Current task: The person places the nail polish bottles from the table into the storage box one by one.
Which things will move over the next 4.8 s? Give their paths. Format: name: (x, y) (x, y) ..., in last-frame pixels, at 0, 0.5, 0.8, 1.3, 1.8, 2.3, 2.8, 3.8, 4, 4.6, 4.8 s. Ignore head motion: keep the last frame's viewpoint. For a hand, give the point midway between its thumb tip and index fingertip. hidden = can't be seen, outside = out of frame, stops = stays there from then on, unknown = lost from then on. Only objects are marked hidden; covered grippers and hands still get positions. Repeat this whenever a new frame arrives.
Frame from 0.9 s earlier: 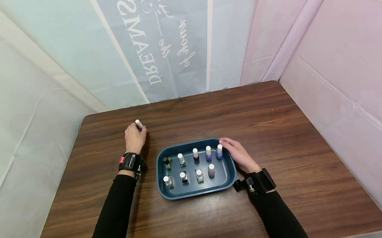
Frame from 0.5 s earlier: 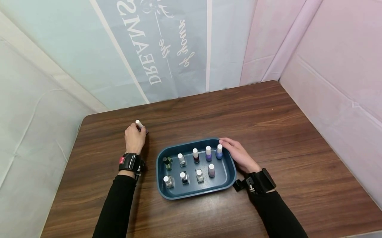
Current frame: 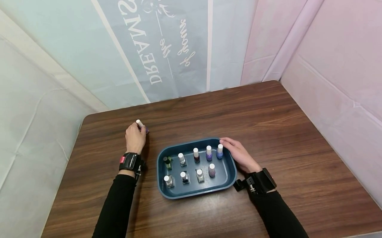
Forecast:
purple nail polish bottle with white cap: (142, 126) (143, 127) (143, 126) (144, 126) (146, 126) (152, 125) (157, 125) (166, 131) (170, 134) (178, 142) (181, 144)
left hand: (143, 128) (144, 128) (144, 128) (145, 128) (148, 128) (154, 128) (158, 128) (168, 135) (172, 138) (180, 146) (183, 147)

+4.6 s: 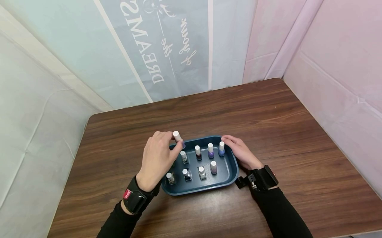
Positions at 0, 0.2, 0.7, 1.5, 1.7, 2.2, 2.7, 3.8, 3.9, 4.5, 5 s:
purple nail polish bottle with white cap: (180, 139) (182, 142) (192, 147) (207, 152) (210, 153) (217, 156) (224, 157) (228, 163) stops
left hand: (181, 143) (184, 145) (194, 149) (209, 156) (213, 157) (221, 159) (227, 159) (232, 164) stops

